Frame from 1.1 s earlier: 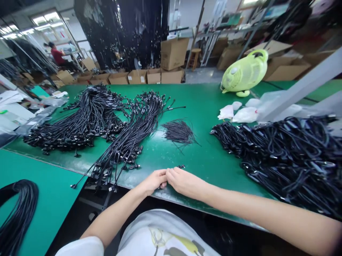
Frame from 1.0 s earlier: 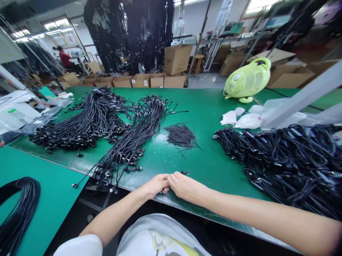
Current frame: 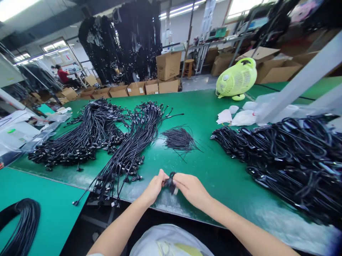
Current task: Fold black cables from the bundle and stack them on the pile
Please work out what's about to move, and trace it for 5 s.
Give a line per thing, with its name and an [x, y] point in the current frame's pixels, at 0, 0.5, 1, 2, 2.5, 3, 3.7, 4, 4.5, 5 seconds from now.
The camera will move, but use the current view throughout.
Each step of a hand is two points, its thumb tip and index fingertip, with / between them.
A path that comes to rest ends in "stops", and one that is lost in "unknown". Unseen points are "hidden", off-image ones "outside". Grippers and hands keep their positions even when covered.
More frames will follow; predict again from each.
black cable: [170, 182] [189, 191] [195, 179] [225, 178] hidden hidden hidden hidden hidden hidden
black cable: hidden hidden hidden hidden hidden hidden [130, 158] [119, 143] [152, 175] [166, 169]
left hand: [162, 169]/[173, 187] [181, 186]/[190, 184] [191, 192]/[195, 179] [197, 190]/[197, 183] [146, 166]/[142, 156] [128, 147]/[126, 143] [95, 205]/[99, 209] [79, 181]/[83, 184] [132, 176]/[139, 182] [156, 178]/[161, 175]
right hand: [174, 180]/[176, 188] [185, 188]/[185, 188] [197, 179]/[192, 180] [233, 186]/[233, 185] unknown

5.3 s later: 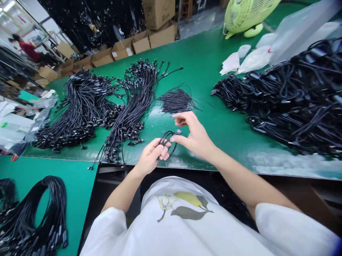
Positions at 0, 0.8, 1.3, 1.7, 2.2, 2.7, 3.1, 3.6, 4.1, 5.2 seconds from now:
black cable: [168, 142] [169, 149] [174, 153] [177, 153] [174, 149] [180, 149] [169, 134] [171, 136] [162, 156] [171, 132]
black twist tie: [206, 102] [206, 102] [206, 102] [206, 102] [206, 102] [192, 114] [179, 124] [165, 136] hidden hidden
left hand: [162, 144]/[168, 144] [174, 155]/[177, 152] [178, 153]/[180, 162] [178, 149]/[181, 157] [177, 151]/[176, 156] [174, 148]/[174, 156] [170, 134]/[172, 140] [170, 140]/[173, 138] [170, 146]/[169, 150] [166, 135]/[177, 143]
right hand: [167, 138]/[169, 126] [167, 139]/[170, 143] [169, 132]/[170, 136] [175, 129]/[176, 135] [176, 146]/[176, 144] [187, 132]/[191, 134] [210, 111]/[216, 112] [174, 143]/[173, 146] [173, 149]/[167, 147] [171, 134]/[174, 138]

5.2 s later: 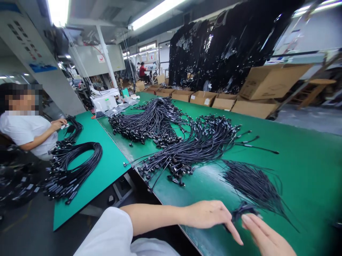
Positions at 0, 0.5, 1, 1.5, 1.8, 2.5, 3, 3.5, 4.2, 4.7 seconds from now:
black cable: [239, 213] [236, 216] [228, 219] [242, 218] [233, 234] hidden hidden hidden hidden hidden
black cable: hidden hidden hidden hidden hidden hidden hidden [191, 153] [205, 188] [210, 182]
left hand: [231, 211]/[239, 235] [228, 225]/[233, 241] [232, 226]/[241, 229] [235, 218]/[234, 217] [234, 239]/[232, 230] [212, 191]/[216, 180] [179, 152]/[178, 151] [157, 167]/[158, 169] [185, 179]/[190, 188] [197, 181]/[202, 182]
right hand: [239, 216]/[236, 224] [234, 219]/[232, 227] [230, 224]/[227, 228] [260, 240]/[249, 221] [243, 243]/[248, 250] unknown

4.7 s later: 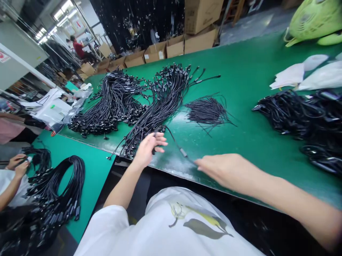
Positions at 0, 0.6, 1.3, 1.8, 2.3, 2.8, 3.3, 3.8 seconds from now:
black cable: [168, 133] [181, 143] [192, 163] [198, 164] [192, 158] [193, 166] [183, 139] [186, 141]
left hand: [157, 139]/[163, 137] [171, 144]/[178, 159] [193, 166]/[196, 174] [199, 160]/[203, 171] [195, 161]/[191, 165] [195, 165]/[192, 173] [183, 137]/[183, 145] [186, 142]/[189, 142]
right hand: [201, 164]/[201, 166] [188, 138]/[189, 148] [184, 144]/[183, 146] [199, 136]/[199, 145] [196, 158]/[192, 150] [197, 171]/[196, 171] [213, 118]/[215, 120] [206, 132]/[206, 133]

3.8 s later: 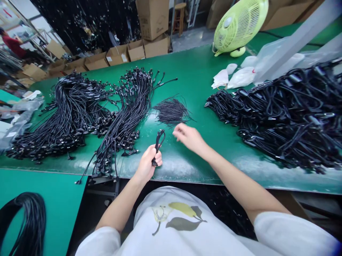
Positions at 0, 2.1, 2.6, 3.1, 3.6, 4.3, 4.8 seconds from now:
black cable: [158, 146] [175, 141] [169, 150] [174, 155] [171, 144] [217, 128] hidden
right hand: [174, 133]/[174, 134] [175, 142]/[179, 147] [172, 157]/[177, 161] [173, 162]/[179, 170] [182, 157]/[171, 148] [221, 137]/[214, 133] unknown

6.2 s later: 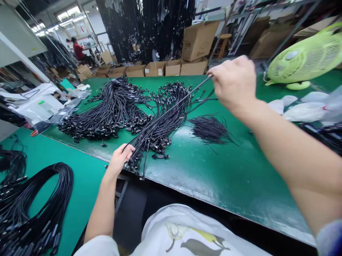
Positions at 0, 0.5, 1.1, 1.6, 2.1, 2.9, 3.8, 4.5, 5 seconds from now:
black cable: [168, 111] [192, 162] [204, 162] [214, 158] [220, 164] [230, 180] [194, 156] [204, 198] [205, 170]
left hand: [131, 147]/[133, 150] [189, 166]/[194, 167] [201, 157]/[202, 159] [207, 153]/[210, 162] [213, 164]/[211, 170] [234, 177]/[233, 187] [194, 148]/[198, 155] [213, 191]/[213, 205] [207, 172]/[201, 179]
right hand: [210, 75]/[208, 75] [199, 164]/[201, 165] [223, 193]/[226, 197] [227, 153]/[218, 161] [238, 153]/[223, 151] [234, 144]/[223, 151] [203, 169]/[200, 169] [214, 202]/[216, 198] [228, 151]/[224, 151]

